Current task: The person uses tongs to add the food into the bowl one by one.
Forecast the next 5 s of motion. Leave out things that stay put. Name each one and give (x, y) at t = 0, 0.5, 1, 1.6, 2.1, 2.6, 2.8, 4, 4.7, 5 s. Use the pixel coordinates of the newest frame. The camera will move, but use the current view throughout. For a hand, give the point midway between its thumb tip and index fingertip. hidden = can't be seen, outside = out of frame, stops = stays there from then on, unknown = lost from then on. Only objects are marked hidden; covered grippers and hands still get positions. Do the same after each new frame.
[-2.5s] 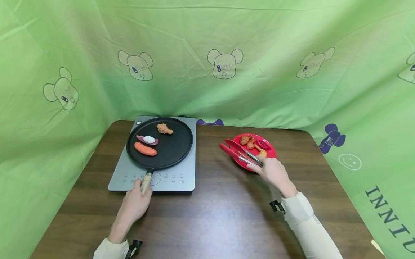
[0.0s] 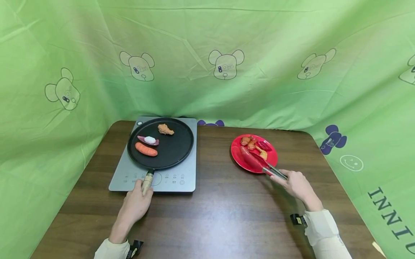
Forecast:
red-tipped metal tongs: (265, 166) (265, 164) (262, 161) (251, 156) (240, 153) (228, 152) (224, 151) (195, 146) (182, 142) (179, 141)
dark red sausage: (249, 155) (249, 151) (246, 148) (235, 141) (222, 135) (208, 136) (204, 135) (175, 135) (163, 133) (159, 132)
right hand: (278, 176) (278, 172) (275, 169) (265, 166) (251, 162) (239, 164) (235, 163) (207, 156) (194, 150) (190, 148)

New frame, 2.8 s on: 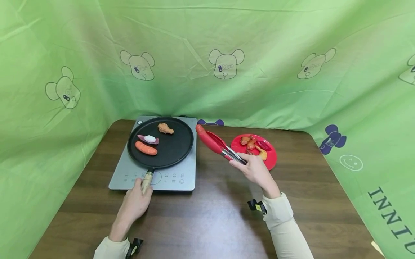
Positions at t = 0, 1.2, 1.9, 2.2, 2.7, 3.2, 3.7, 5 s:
red-tipped metal tongs: (224, 150) (195, 145) (182, 141) (179, 140) (176, 139) (176, 138) (174, 137) (193, 133)
dark red sausage: (204, 135) (174, 134) (163, 132) (159, 131) stops
right hand: (235, 162) (206, 156) (194, 149) (190, 147) (187, 145) (187, 146) (184, 145) (204, 142)

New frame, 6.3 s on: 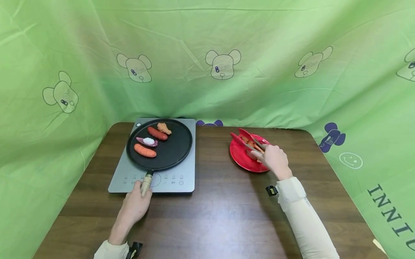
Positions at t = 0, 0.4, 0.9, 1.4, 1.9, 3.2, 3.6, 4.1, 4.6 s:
red-tipped metal tongs: (251, 144) (256, 147) (257, 149) (260, 152) (265, 161) (261, 162) (261, 162) (263, 159) (257, 157)
dark brown chicken wing: (251, 155) (251, 155) (251, 155) (251, 155) (251, 155) (251, 155) (249, 155) (250, 150) (242, 145)
right hand: (262, 154) (267, 156) (270, 159) (273, 164) (279, 173) (277, 174) (275, 173) (276, 168) (270, 164)

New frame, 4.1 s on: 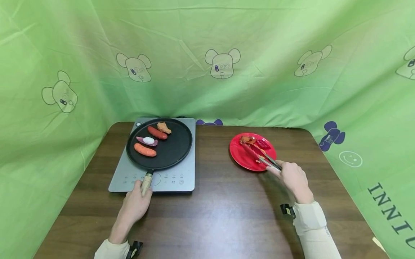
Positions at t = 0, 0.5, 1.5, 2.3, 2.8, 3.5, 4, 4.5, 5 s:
red-tipped metal tongs: (263, 158) (257, 156) (228, 151) (204, 152) (196, 152) (195, 143) (194, 140) (192, 139) (190, 138)
dark brown chicken wing: (250, 149) (242, 144) (213, 141) (187, 142) (180, 143) (180, 134) (180, 131) (179, 130) (177, 129)
right hand: (275, 166) (269, 163) (240, 164) (218, 163) (210, 163) (206, 153) (205, 148) (201, 147) (199, 146)

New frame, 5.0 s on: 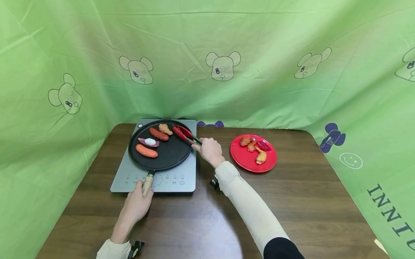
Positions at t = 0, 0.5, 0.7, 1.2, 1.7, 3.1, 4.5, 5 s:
red-tipped metal tongs: (191, 140) (190, 137) (190, 137) (191, 136) (201, 137) (260, 148) (278, 153) (277, 152)
right hand: (200, 147) (199, 145) (198, 144) (201, 144) (212, 147) (271, 157) (292, 163) (289, 160)

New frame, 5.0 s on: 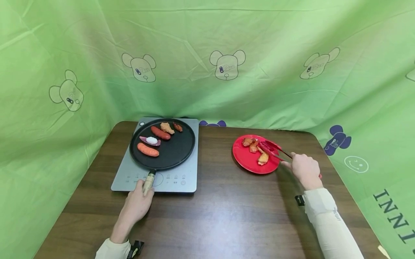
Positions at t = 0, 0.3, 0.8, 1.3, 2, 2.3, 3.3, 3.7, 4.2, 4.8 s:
red-tipped metal tongs: (280, 154) (279, 154) (278, 154) (279, 155) (278, 156) (274, 155) (255, 150) (244, 150) (226, 148) (205, 153)
magenta sweet potato piece: (265, 146) (265, 146) (266, 146) (265, 145) (263, 145) (261, 144) (239, 137) (227, 137) (209, 137) (187, 143)
right hand: (293, 163) (291, 165) (289, 163) (292, 163) (291, 164) (286, 162) (267, 160) (256, 159) (238, 161) (217, 162)

